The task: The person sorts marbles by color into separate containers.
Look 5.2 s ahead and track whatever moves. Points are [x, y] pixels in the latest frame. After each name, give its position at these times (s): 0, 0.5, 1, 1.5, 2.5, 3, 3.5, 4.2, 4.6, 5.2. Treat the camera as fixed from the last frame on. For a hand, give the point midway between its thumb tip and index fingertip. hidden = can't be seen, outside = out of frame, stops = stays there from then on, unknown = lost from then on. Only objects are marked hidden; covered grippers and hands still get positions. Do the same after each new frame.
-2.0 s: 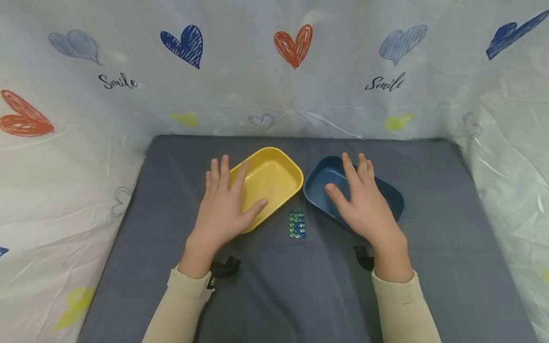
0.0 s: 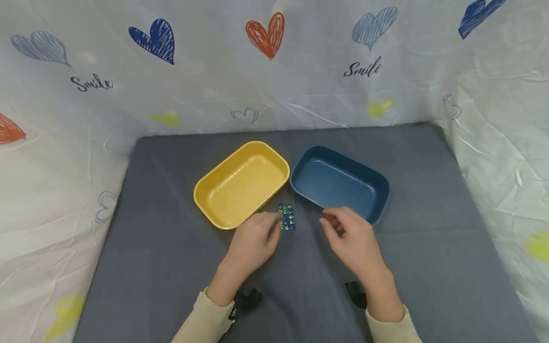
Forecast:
blue glass marble: [288, 227] [288, 227] [291, 225] hidden hidden [308, 217] [336, 203] [347, 198] [347, 203] hidden
left hand: [279, 222] [282, 228] [291, 226] [292, 226] [296, 227] [307, 218] [335, 203] [347, 199] [347, 204] [348, 204]
right hand: [320, 220] [379, 198] [383, 189] stops

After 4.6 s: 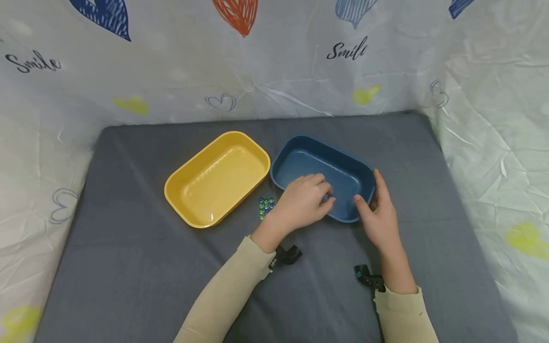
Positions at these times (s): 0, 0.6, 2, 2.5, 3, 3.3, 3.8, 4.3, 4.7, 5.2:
blue glass marble: [331, 197] hidden [319, 206] stops
blue glass marble: hidden hidden hidden hidden hidden hidden hidden [271, 213] [276, 214] [298, 192]
left hand: [331, 198] [332, 199] [269, 216] [266, 217] [266, 218] [265, 216] [265, 217] [269, 217] [276, 217] [298, 195]

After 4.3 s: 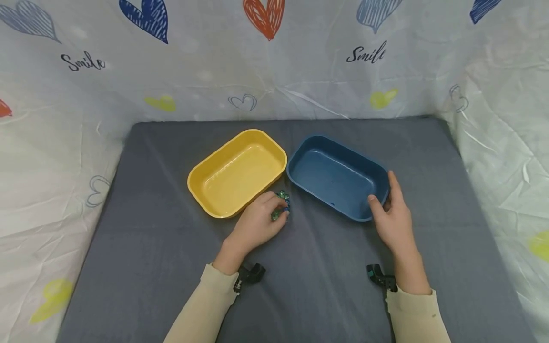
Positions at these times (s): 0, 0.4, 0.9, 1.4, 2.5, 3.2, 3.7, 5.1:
blue glass marble: [287, 208] [292, 208] [314, 187] [336, 177] [348, 183] [348, 189] [344, 208] [344, 208]
left hand: [285, 212] [291, 211] [314, 191] [335, 181] [348, 187] [348, 192] [348, 192] [328, 170]

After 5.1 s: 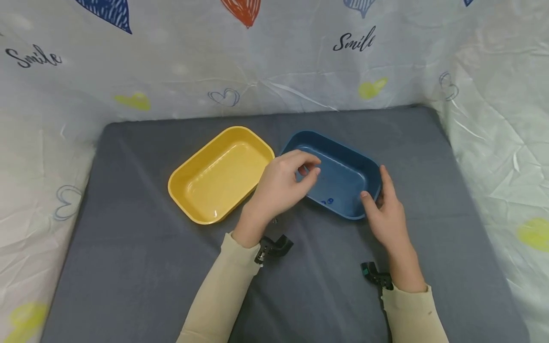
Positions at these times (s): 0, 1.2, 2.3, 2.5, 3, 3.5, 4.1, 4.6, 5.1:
blue glass marble: hidden hidden hidden hidden hidden hidden [299, 205] [319, 194] [326, 192]
left hand: [318, 169] [291, 174] [277, 204] [274, 205] [271, 206] [273, 206] [298, 206] [321, 196] [328, 194]

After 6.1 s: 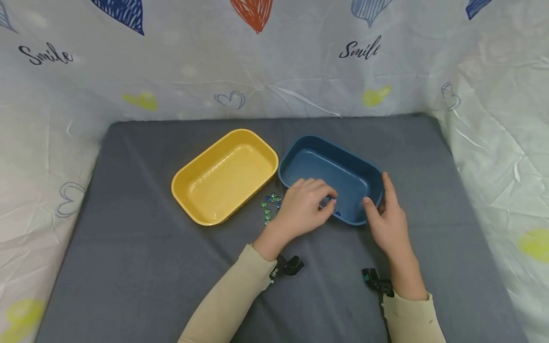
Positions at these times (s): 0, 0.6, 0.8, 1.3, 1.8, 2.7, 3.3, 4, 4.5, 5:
blue glass marble: [332, 198] [332, 199] hidden hidden hidden [325, 207] stops
left hand: [334, 199] [333, 200] [333, 200] [332, 199] [331, 197] [304, 186] [284, 197] [279, 206] stops

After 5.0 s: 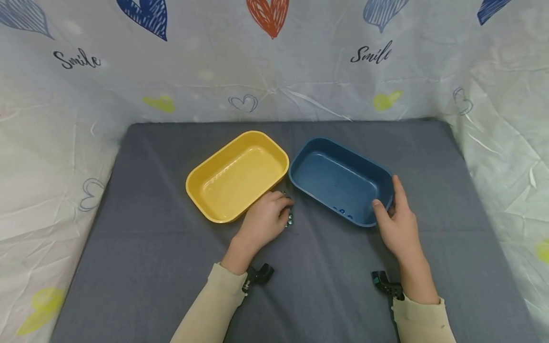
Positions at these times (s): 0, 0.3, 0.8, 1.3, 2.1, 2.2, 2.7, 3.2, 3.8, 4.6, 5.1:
blue glass marble: hidden hidden [291, 205] [296, 204] [322, 196] [322, 196] [327, 195] [329, 194] [329, 194] hidden hidden
left hand: [289, 208] [289, 208] [290, 207] [296, 207] [321, 200] [322, 200] [326, 198] stops

